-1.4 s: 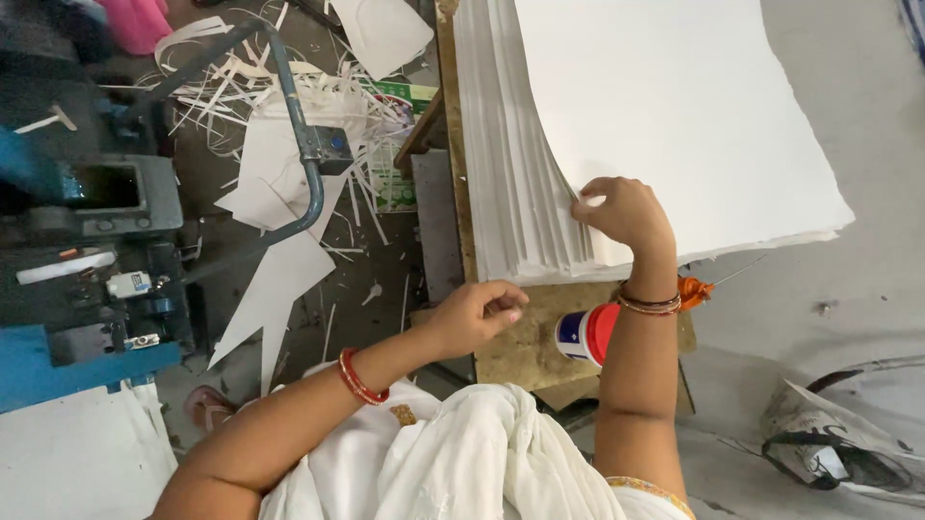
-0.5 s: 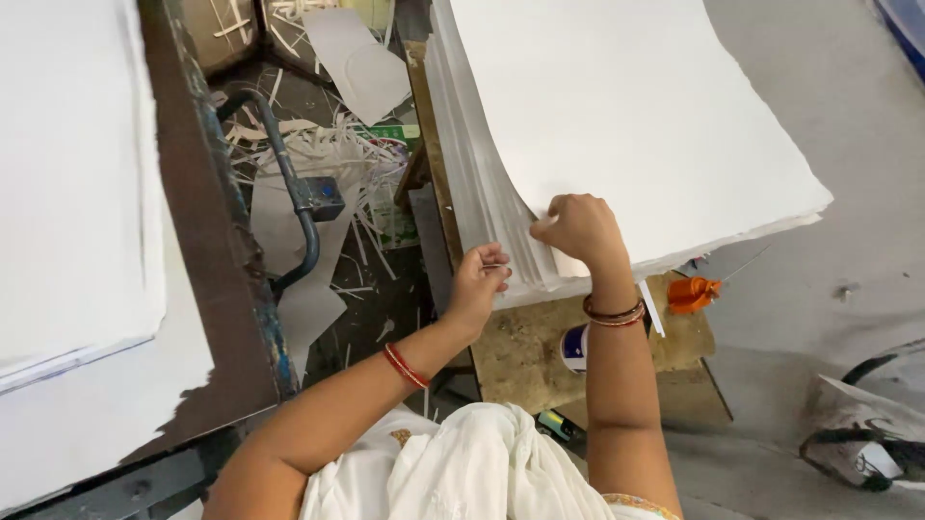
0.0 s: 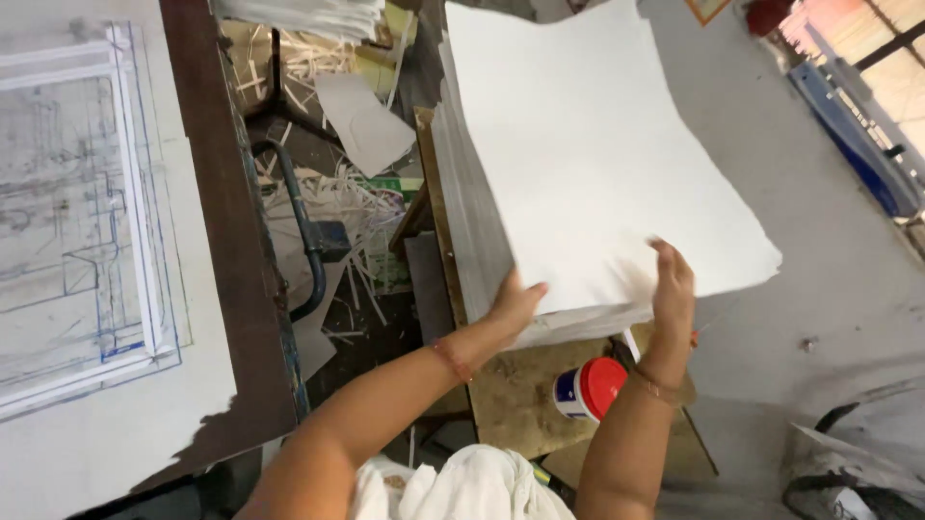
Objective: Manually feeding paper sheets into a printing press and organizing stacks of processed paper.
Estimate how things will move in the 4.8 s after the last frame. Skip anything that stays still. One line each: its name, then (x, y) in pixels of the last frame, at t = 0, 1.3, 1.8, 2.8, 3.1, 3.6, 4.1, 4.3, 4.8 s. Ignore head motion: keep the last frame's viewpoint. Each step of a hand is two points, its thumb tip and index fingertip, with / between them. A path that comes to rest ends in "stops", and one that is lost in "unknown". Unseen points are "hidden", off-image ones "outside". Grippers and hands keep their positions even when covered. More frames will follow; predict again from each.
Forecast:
large white paper sheet: (585, 159) (175, 185) outside stops
large white paper sheet: hidden (541, 150) (541, 150) (652, 158) (641, 163) (632, 174) (636, 171) (629, 168) (636, 175)
left hand: (539, 284)/(532, 270) (25, 373)/outside outside (460, 413)/(463, 394) (481, 385)/(485, 370) (549, 355)/(554, 341) (590, 313)/(578, 282) (590, 310)/(573, 273) (594, 303)/(578, 272)
right hand: (660, 256)/(657, 256) (309, 280)/(316, 247) (507, 225)/(517, 208) (568, 259)/(581, 241) (566, 266)/(580, 246) (576, 274)/(580, 261) (582, 274)/(583, 268) (581, 272)/(581, 275) (582, 277)/(583, 277)

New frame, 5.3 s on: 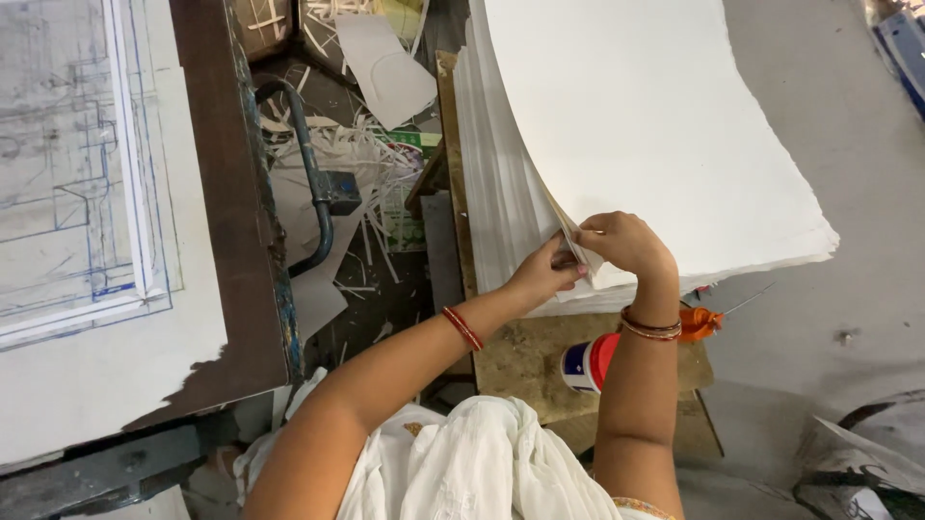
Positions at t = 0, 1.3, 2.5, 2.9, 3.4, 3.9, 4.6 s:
large white paper sheet: (643, 123) (600, 129) (598, 142) (580, 134) (320, 19) (185, 118) (146, 106)
left hand: (585, 267)/(576, 231) (463, 245)/(470, 237) (467, 263)/(466, 247) (416, 228)/(421, 219) (83, 121)/(77, 119) (75, 276)/(60, 267) (12, 304)/outside
right hand: (578, 236)/(582, 239) (484, 244)/(492, 263) (716, 267)/(733, 265) (670, 274)/(669, 280) (433, 199)/(441, 188) (342, 199)/(346, 164) (351, 221)/(359, 181)

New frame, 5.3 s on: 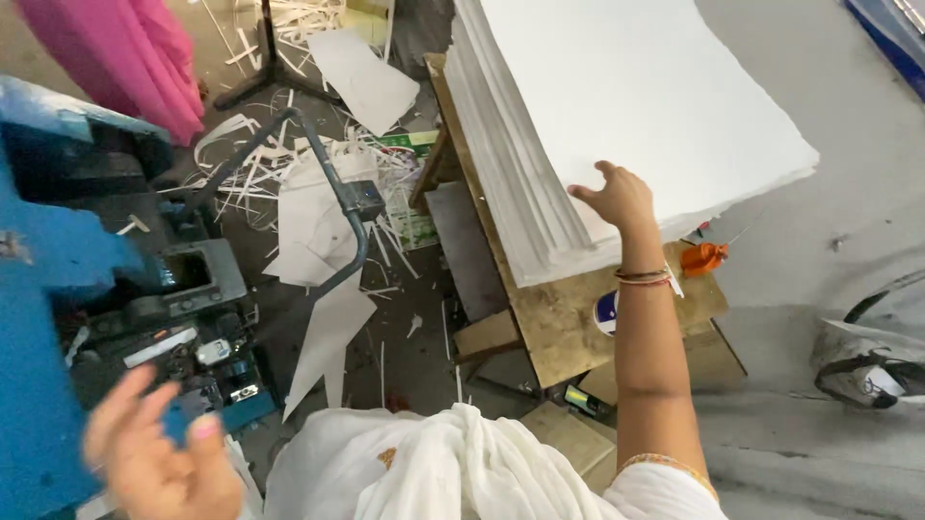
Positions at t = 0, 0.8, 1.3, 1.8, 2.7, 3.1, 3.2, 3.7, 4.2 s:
large white paper sheet: (636, 94) (647, 83) (653, 81) (596, 121) (156, 112) (93, 158) (91, 160) outside outside
large white paper sheet: hidden hidden hidden (492, 72) (492, 72) (492, 72) (492, 72) (492, 72) (668, 63)
left hand: (216, 405)/(179, 388) (533, 289)/(537, 277) (605, 219)/(585, 203) (480, 235)/(476, 220) (21, 291)/(7, 279) (57, 320)/(34, 325) (56, 319)/(31, 325) outside (133, 389)/(86, 368)
right hand: (573, 190)/(602, 163) (587, 187)/(590, 180) (593, 190)/(596, 193) (724, 238)/(729, 231) (387, 225)/(393, 208) (307, 209)/(318, 180) (317, 220)/(328, 191) (478, 190)/(479, 173) (575, 196)/(603, 168)

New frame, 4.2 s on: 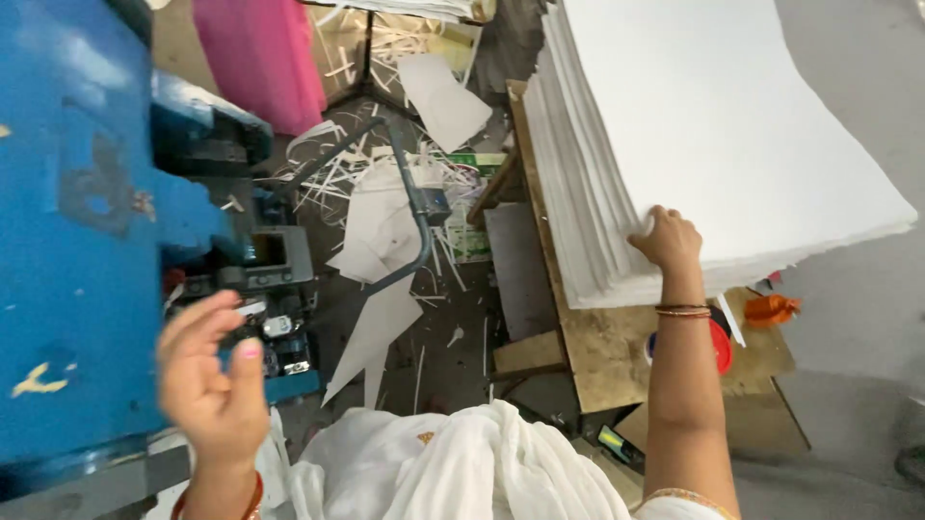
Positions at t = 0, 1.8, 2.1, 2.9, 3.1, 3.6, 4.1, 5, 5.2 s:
large white paper sheet: (723, 123) (647, 178) (617, 167) (249, 146) (252, 157) outside stops
large white paper sheet: hidden hidden hidden (544, 107) (544, 107) (544, 107) (736, 113) (793, 148) (781, 140)
left hand: (256, 346)/(229, 323) (494, 249)/(490, 237) (433, 216)/(434, 197) (160, 295)/(151, 291) (160, 312)/(144, 308) (63, 349)/outside unknown

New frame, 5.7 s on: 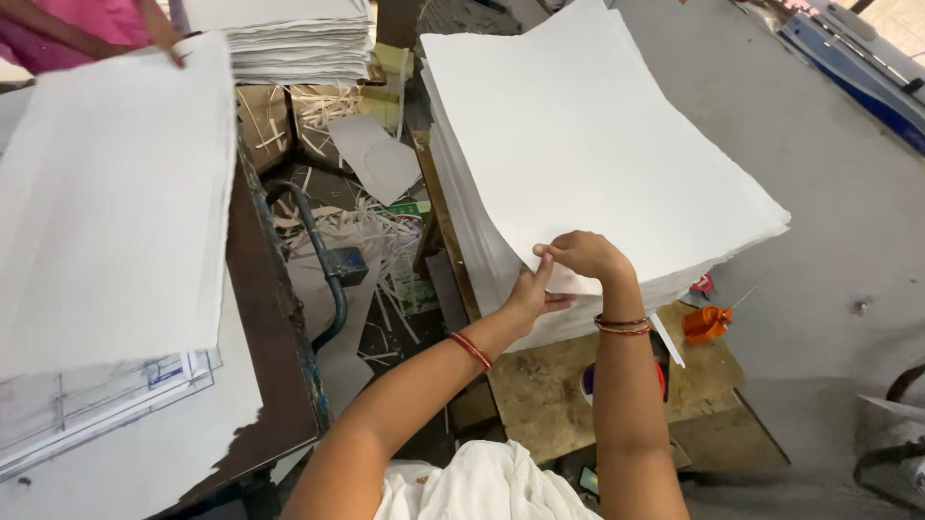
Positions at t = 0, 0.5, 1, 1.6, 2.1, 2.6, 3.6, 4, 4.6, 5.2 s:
large white paper sheet: (593, 152) (487, 190) (184, 219) (170, 263) (105, 304) stops
large white paper sheet: hidden (445, 149) (445, 149) (445, 149) (445, 149) (604, 141) (606, 160) (614, 173) (557, 175) (270, 172)
left hand: (544, 253)/(545, 264) (388, 307)/(389, 297) (78, 350)/(76, 346) (113, 420)/(100, 424) outside (114, 479)/(71, 461) (541, 338)/(546, 323) (559, 331)/(563, 315) (480, 301)/(488, 296) (138, 303)/(144, 295)
right hand: (542, 247)/(555, 258) (610, 334)/(617, 324) (357, 291)/(368, 287) (331, 313)/(342, 283) (408, 284)/(408, 256) (564, 278)/(596, 242) (545, 290)/(567, 269) (542, 293)/(565, 276) (687, 287)/(700, 282) (437, 264)/(442, 246)

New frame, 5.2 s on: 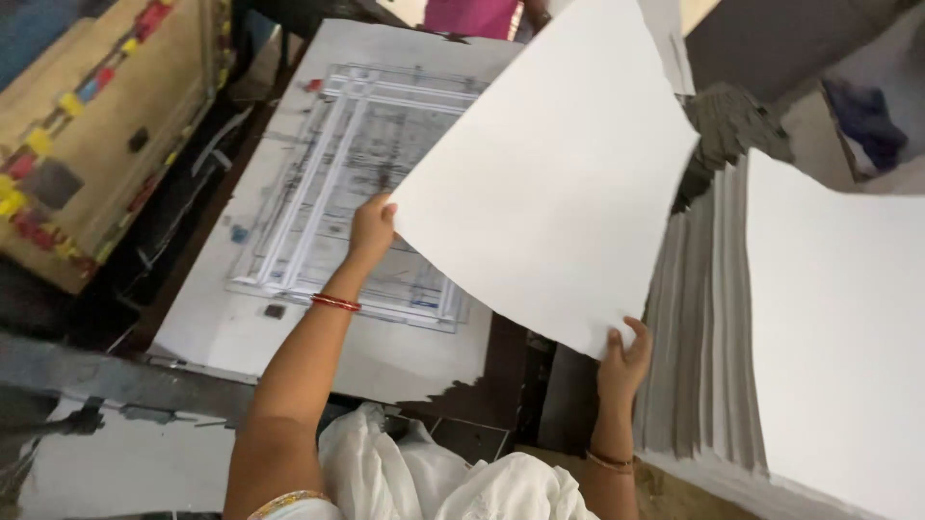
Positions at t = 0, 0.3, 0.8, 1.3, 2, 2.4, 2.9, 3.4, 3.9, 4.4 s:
large white paper sheet: (556, 181) (424, 163) (401, 186) hidden hidden hidden (420, 198) (420, 198) hidden hidden
large white paper sheet: (841, 339) (841, 339) (841, 339) (849, 319) outside outside outside outside outside outside
left hand: (396, 204)/(400, 201) (301, 232)/(296, 230) (269, 273)/(253, 264) unknown
right hand: (613, 328)/(627, 317) (506, 272)/(523, 251) (560, 318)/(564, 303) (702, 410)/(739, 406) (719, 404)/(730, 399) (691, 410)/(728, 407) (721, 410)/(726, 418) (723, 405)/(730, 420) (719, 398)/(727, 409) (710, 403)/(719, 412)

